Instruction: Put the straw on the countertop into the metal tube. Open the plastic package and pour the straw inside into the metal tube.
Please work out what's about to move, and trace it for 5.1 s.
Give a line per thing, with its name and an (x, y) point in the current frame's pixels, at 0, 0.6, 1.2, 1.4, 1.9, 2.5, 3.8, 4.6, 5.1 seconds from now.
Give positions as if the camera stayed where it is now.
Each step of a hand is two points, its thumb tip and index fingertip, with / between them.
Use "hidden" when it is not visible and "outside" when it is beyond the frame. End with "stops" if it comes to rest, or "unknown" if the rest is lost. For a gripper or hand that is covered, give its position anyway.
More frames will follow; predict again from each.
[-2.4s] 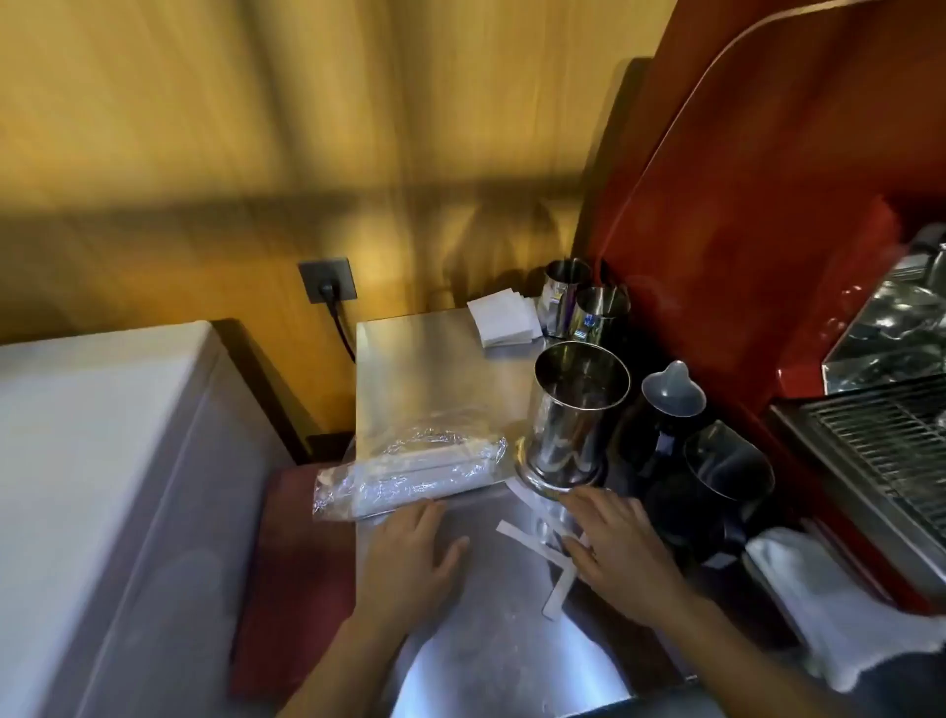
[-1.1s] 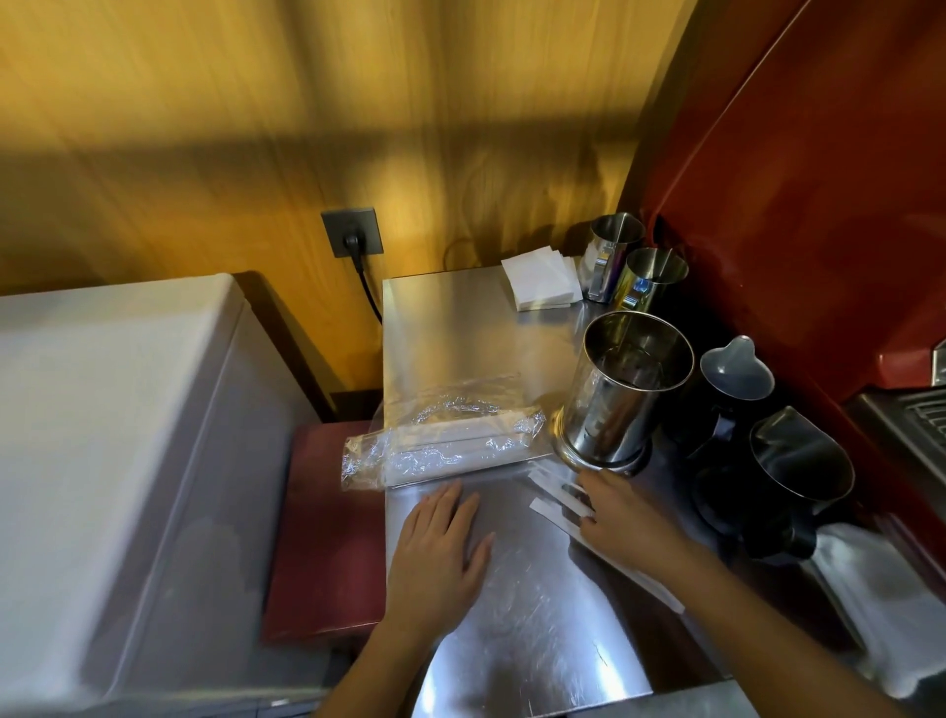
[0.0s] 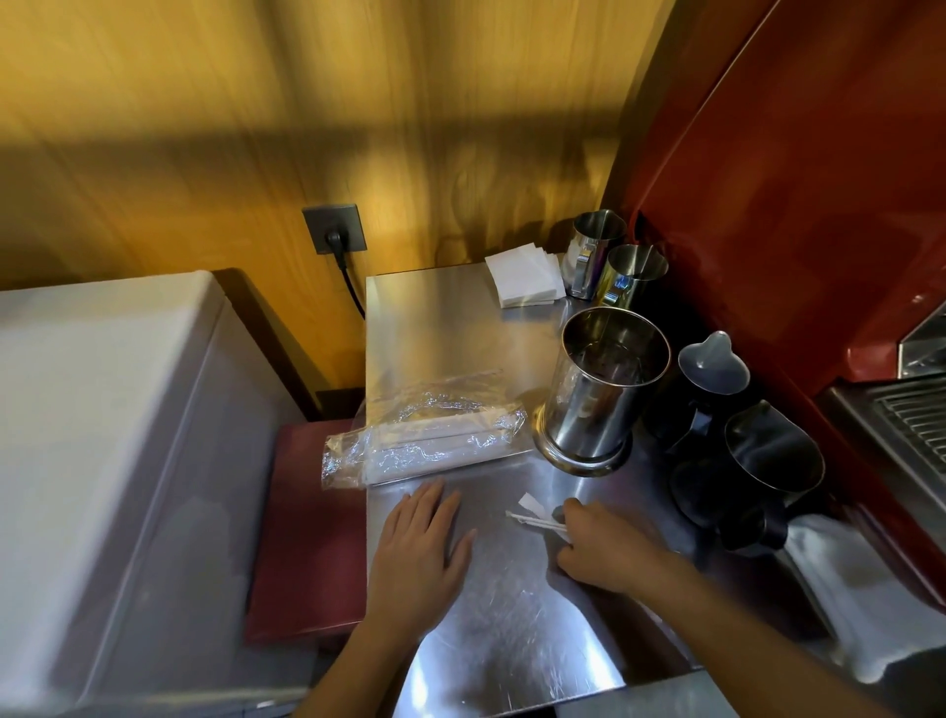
few paper-wrapped straws: (579, 536) (579, 524) (585, 416) (650, 327) (619, 345) (567, 349) stops
clear plastic package: (429, 435) (429, 435) (429, 435) (429, 435) (429, 435) (429, 435) (423, 449) (416, 464) (414, 486)
bundle of paper-wrapped straws: (435, 444) (435, 444) (435, 444) (435, 444) (435, 444) (435, 444) (426, 476) (419, 508) (424, 565)
left hand: (469, 532)/(455, 501) (467, 538)/(454, 503) (469, 541)/(459, 514) (466, 547)/(456, 519) (467, 546)/(458, 519) (453, 484)/(453, 480) (431, 516)/(423, 482) (434, 557)/(444, 504) (463, 626)/(451, 561)
right hand: (567, 545)/(567, 526) (568, 527)/(561, 502) (565, 389)/(563, 431) (618, 300)/(612, 332) (594, 348)/(625, 350) (534, 295)/(541, 307) (434, 464)/(447, 458) (469, 424)/(462, 428) (481, 417)/(474, 405)

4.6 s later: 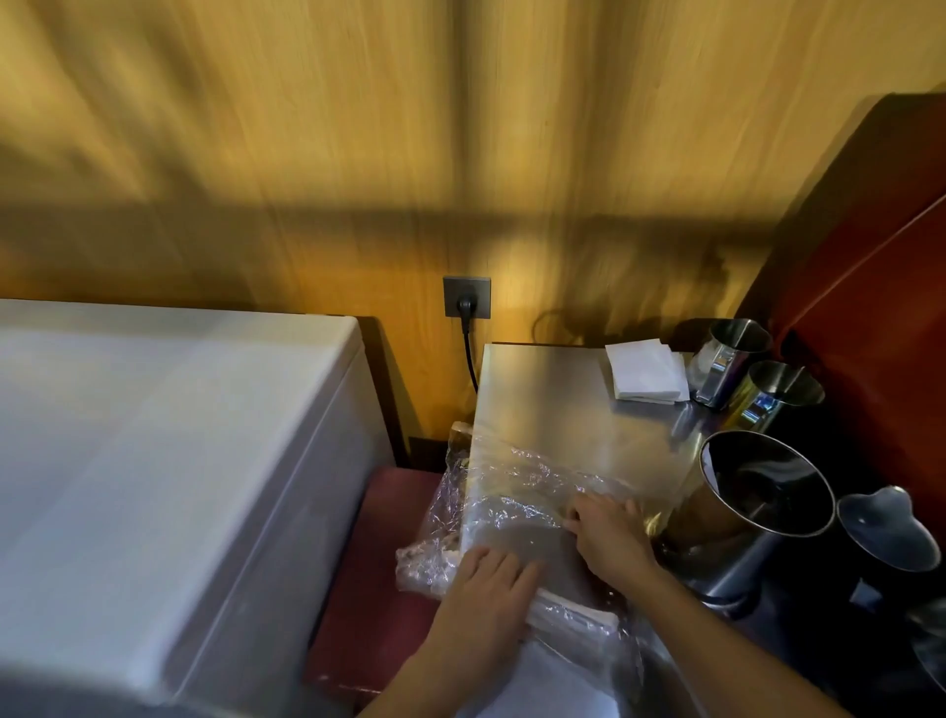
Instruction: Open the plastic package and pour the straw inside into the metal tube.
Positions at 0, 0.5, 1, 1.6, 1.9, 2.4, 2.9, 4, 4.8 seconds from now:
clear plastic package: (514, 548) (510, 572) (512, 562) (493, 532) (493, 517) (484, 499) (455, 488) (445, 365) (463, 399)
bundle of paper-wrapped straws: (514, 600) (516, 670) (513, 687) (503, 672) (503, 650) (506, 642) (500, 639) (585, 475) (644, 488)
left hand: (521, 660)/(539, 602) outside/(541, 673) outside (509, 400)/(509, 383) (542, 365)/(516, 356) (509, 335)/(506, 337) (586, 402)/(594, 399) (536, 314)/(544, 259) (605, 325)/(583, 326)
right hand: (571, 516)/(563, 519) (585, 511)/(578, 496) (598, 440)/(590, 430) (568, 433)/(555, 433) (566, 433)/(553, 438) (568, 431)/(565, 428) (556, 424)/(543, 435) (613, 412)/(610, 411) (732, 418)/(733, 412)

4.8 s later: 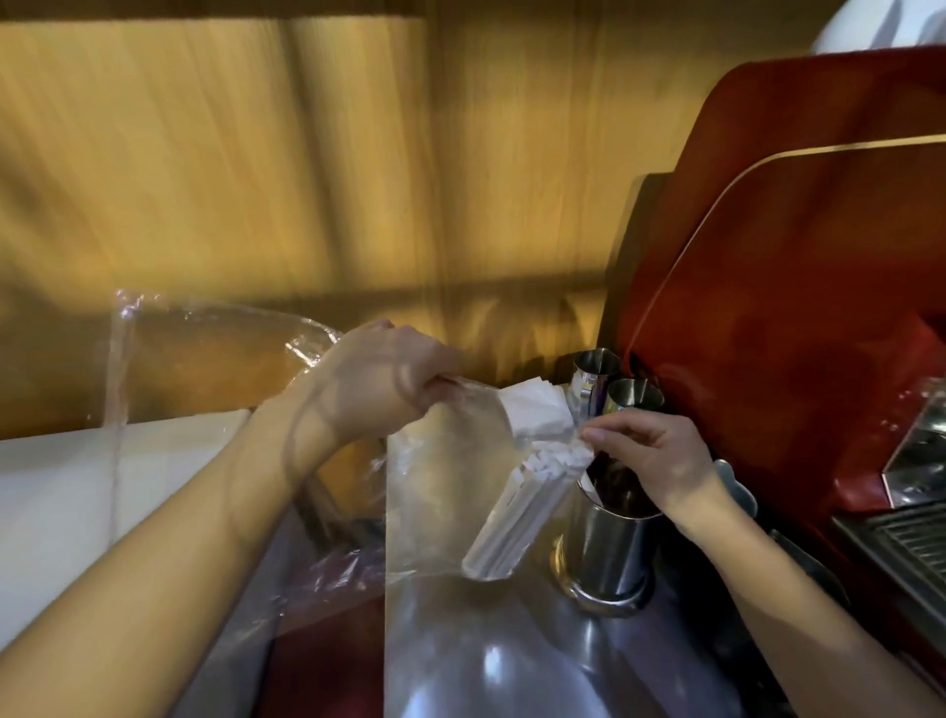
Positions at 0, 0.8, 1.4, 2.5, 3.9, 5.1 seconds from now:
clear plastic package: (355, 466) (385, 515) (388, 511) (415, 331) (594, 379) (588, 393)
bundle of paper-wrapped straws: (525, 508) (518, 534) (458, 572) (462, 421) (640, 476) (650, 494)
left hand: (466, 377)/(450, 381) (375, 435)/(371, 445) (321, 460)/(331, 468) (349, 231)/(359, 237) (811, 279)/(767, 295) (637, 293)/(632, 304)
right hand: (582, 433)/(578, 428) (560, 453)/(556, 457) (516, 423)/(516, 434) (624, 251)/(622, 261) (850, 318)/(843, 329) (779, 507)/(768, 507)

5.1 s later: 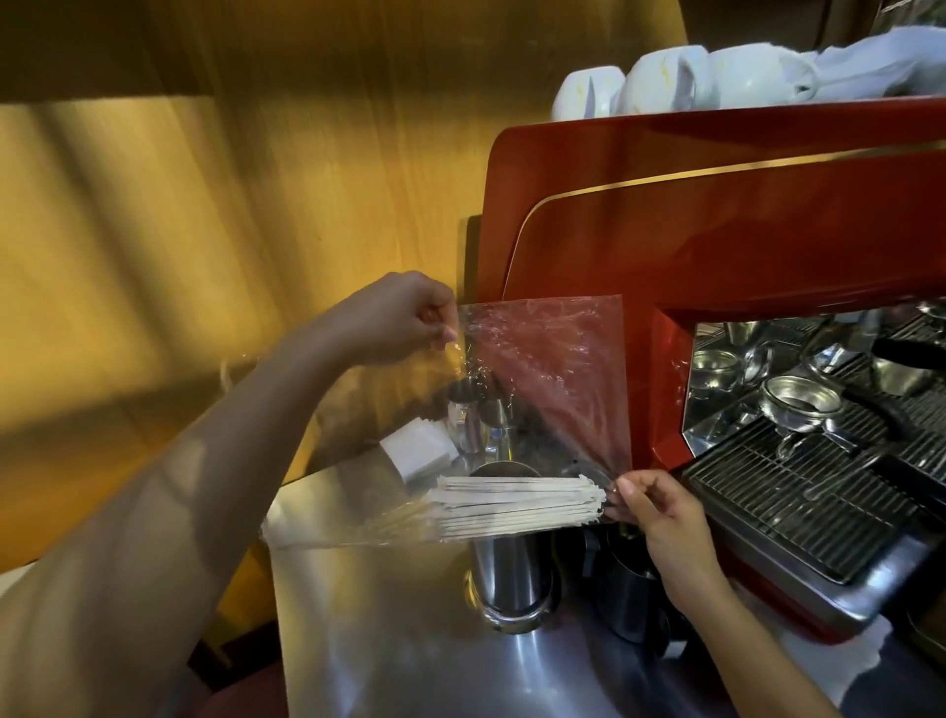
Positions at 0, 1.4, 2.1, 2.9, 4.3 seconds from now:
clear plastic package: (443, 429) (618, 363) (523, 391) (490, 377) (435, 370)
bundle of paper-wrapped straws: (516, 506) (742, 463) (565, 479) (523, 475) (477, 501)
left hand: (459, 332)/(457, 342) (612, 235)/(610, 232) (451, 302)/(451, 305) (378, 353)/(381, 353) (347, 406)/(353, 404)
right hand: (621, 483)/(613, 486) (939, 414)/(933, 417) (740, 360)/(734, 368) (591, 425)/(585, 413) (549, 399)/(541, 395)

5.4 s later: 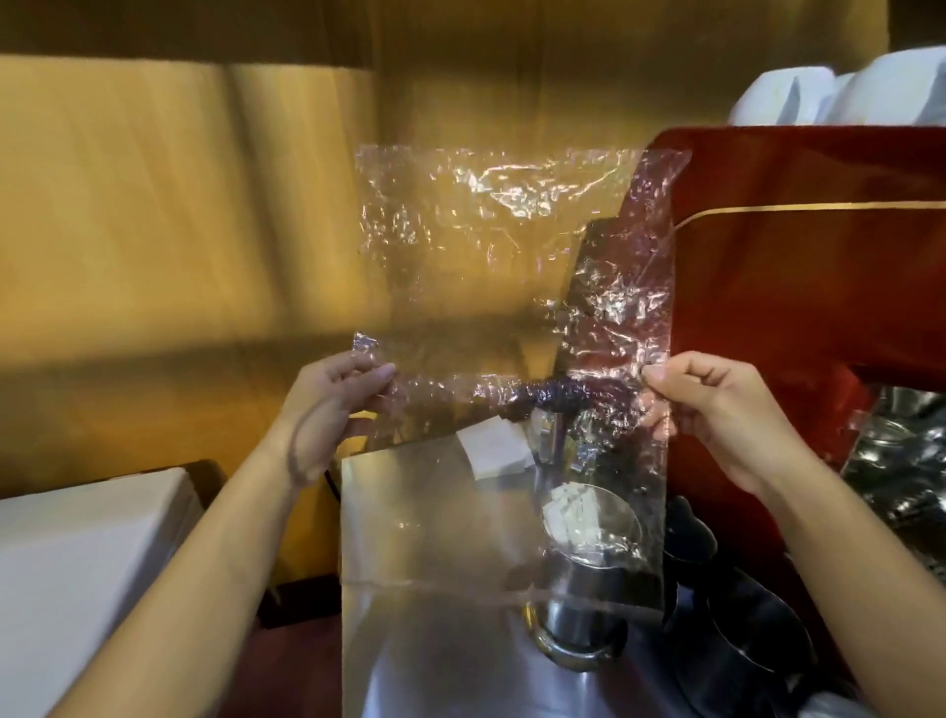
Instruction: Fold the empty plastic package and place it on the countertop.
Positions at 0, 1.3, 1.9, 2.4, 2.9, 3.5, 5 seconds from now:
clear plastic package: (513, 385) (457, 457) (476, 525) (466, 510) (474, 493) (473, 493) (425, 461)
left hand: (397, 370)/(400, 375) (302, 465)/(323, 461) (303, 457)/(338, 451) (354, 512)/(321, 403) (345, 491)/(358, 486) (351, 476)/(358, 478) (291, 428)/(367, 431)
right hand: (645, 375)/(644, 390) (577, 447)/(563, 434) (601, 439)/(579, 430) (576, 499)/(582, 381) (580, 490)/(572, 475) (581, 481)/(576, 473) (509, 420)/(505, 419)

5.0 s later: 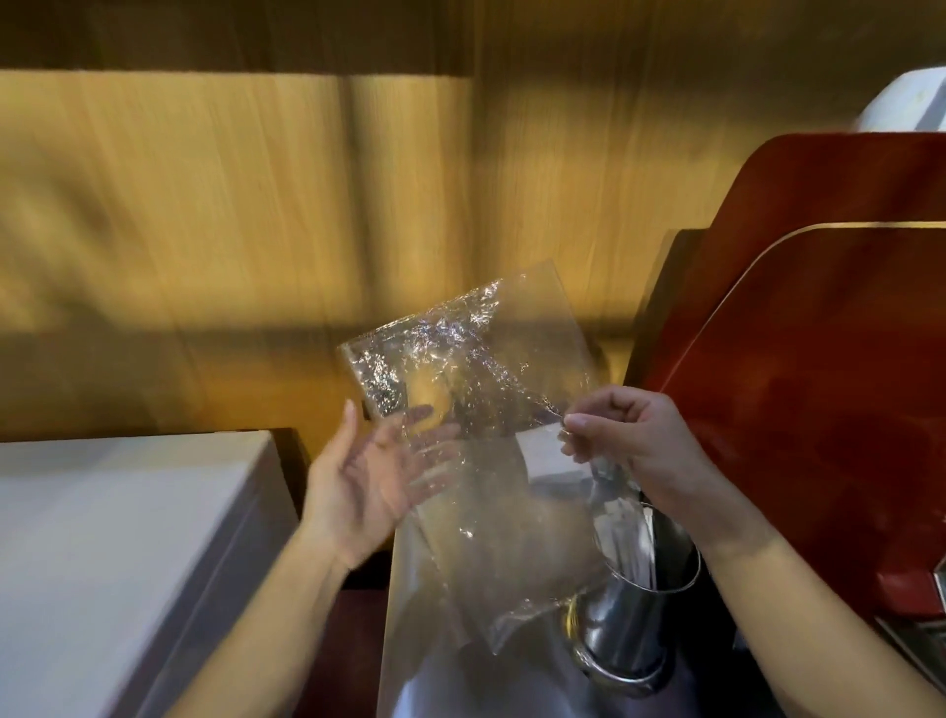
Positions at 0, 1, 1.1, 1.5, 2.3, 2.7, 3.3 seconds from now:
clear plastic package: (480, 452) (484, 475) (488, 480) (493, 556) (500, 596) (464, 557) (468, 594)
left hand: (364, 402)/(430, 415) (434, 465)/(432, 467) (433, 464)/(425, 476) (398, 476)/(422, 473) (503, 569)/(498, 566) (438, 540)/(437, 533) (432, 602)/(427, 582)
right hand: (567, 423)/(564, 422) (577, 467)/(563, 463) (578, 469)/(562, 458) (588, 485)/(576, 476) (517, 527)/(490, 453) (488, 555)/(511, 490) (503, 574)/(500, 533)

